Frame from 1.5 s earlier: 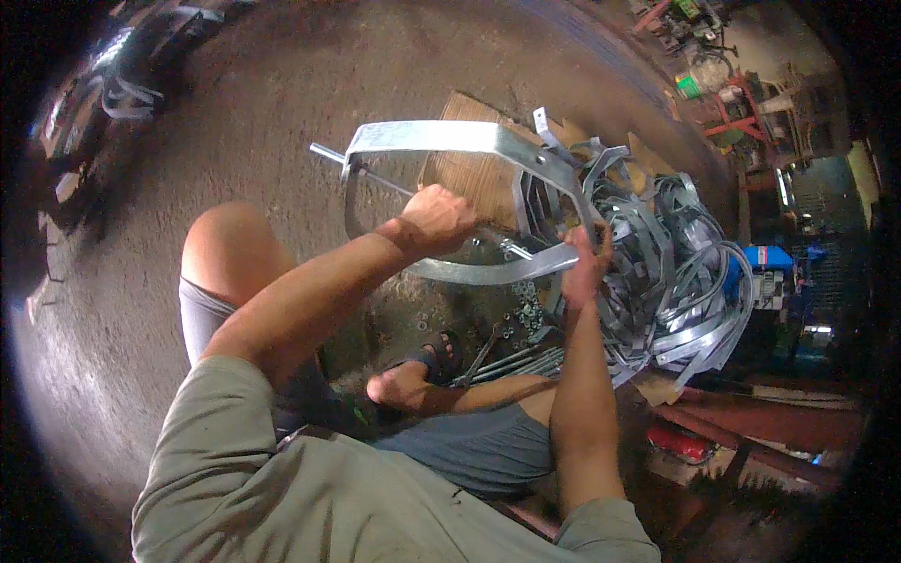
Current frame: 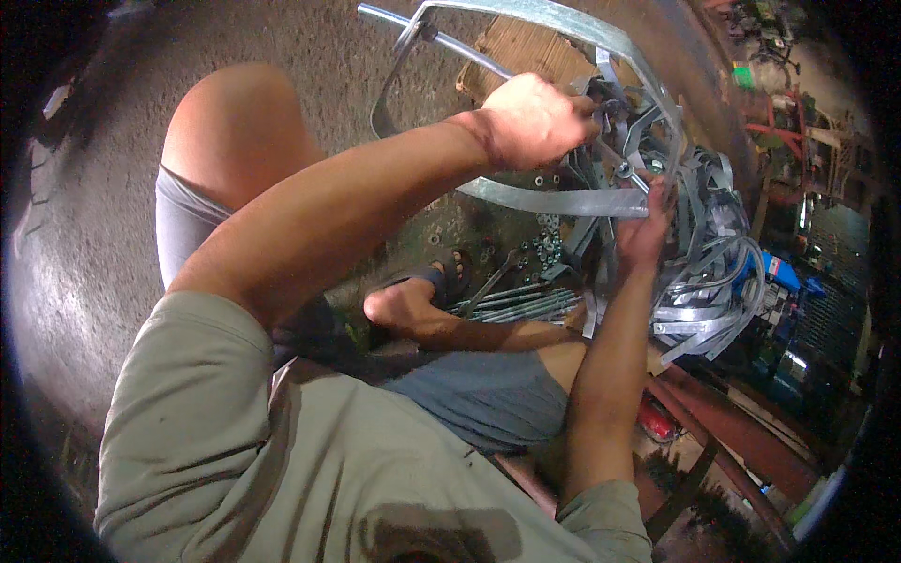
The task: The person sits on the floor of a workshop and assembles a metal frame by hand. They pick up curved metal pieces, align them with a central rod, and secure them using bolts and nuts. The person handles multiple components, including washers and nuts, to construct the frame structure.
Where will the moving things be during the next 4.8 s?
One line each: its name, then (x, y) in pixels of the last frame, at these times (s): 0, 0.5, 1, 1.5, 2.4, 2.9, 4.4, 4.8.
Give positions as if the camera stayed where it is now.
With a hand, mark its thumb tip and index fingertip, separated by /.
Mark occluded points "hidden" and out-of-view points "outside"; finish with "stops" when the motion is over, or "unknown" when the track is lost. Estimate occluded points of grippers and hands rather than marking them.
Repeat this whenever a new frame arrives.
curved metal frame with central rod: (528, 101) (537, 113) (551, 120) (553, 119) (519, 80) (554, 82) (506, 97) (494, 81)
left hand: (567, 140)/(585, 128) (560, 141)/(579, 130) (568, 134)/(568, 125) (570, 129)/(557, 126) (623, 196)/(628, 159) (614, 196)/(635, 134) (628, 185)/(618, 157) (609, 165)/(604, 144)
right hand: (662, 185)/(656, 178) (666, 183)/(654, 177) (669, 182)/(654, 173) (671, 180)/(657, 174) (647, 165)/(653, 145) (624, 168)/(632, 155) (589, 179)/(611, 160) (556, 187)/(593, 149)

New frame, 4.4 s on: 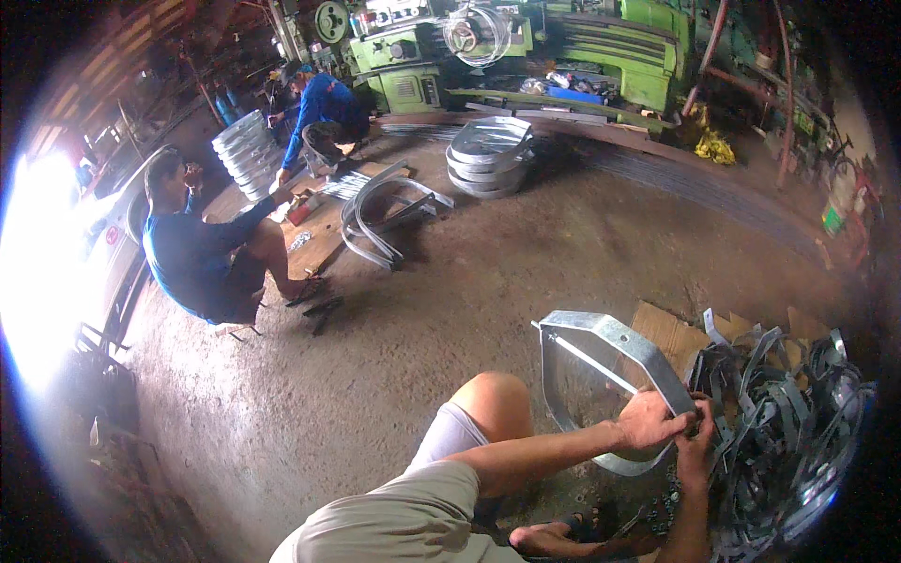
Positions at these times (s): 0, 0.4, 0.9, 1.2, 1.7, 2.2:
left hand: (687, 420)/(686, 405) (679, 412)/(679, 399) (653, 372)/(647, 369) (622, 352)/(625, 344) (615, 342)/(622, 334) (620, 343)/(628, 342)
right hand: (669, 426)/(687, 408) (658, 440)/(686, 406) (632, 421)/(655, 396) (616, 414)/(640, 395) (600, 404)/(625, 390) (615, 401)/(625, 387)

